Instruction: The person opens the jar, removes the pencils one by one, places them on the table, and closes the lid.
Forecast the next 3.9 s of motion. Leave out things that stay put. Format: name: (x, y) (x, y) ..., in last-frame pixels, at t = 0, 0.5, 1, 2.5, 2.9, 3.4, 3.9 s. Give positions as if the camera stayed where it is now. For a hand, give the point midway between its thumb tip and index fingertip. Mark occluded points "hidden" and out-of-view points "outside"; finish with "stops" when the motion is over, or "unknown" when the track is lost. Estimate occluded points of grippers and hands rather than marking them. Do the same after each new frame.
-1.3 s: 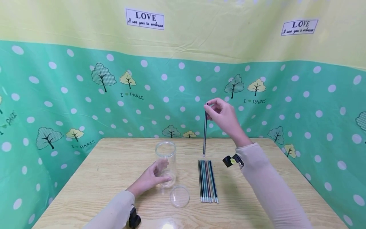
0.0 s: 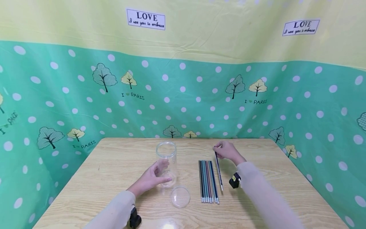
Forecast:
dark striped pencil: (219, 172) (216, 180) stops
right hand: (212, 149) (211, 160) (210, 162) (190, 169) (178, 188) (174, 201) (175, 197)

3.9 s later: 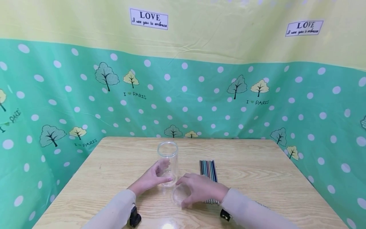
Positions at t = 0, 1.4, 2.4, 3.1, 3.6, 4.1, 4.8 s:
clear round plastic jar lid: (182, 194) (186, 150) (168, 149) stops
right hand: (176, 197) (178, 152) (161, 152) (160, 151) (157, 146) (161, 148) (162, 149)

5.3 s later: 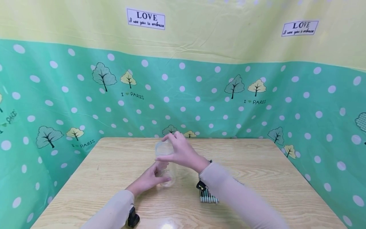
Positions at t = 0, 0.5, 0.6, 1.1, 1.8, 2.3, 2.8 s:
right hand: (157, 151) (156, 148) (158, 148) (158, 149) (157, 149) (158, 148) (166, 149)

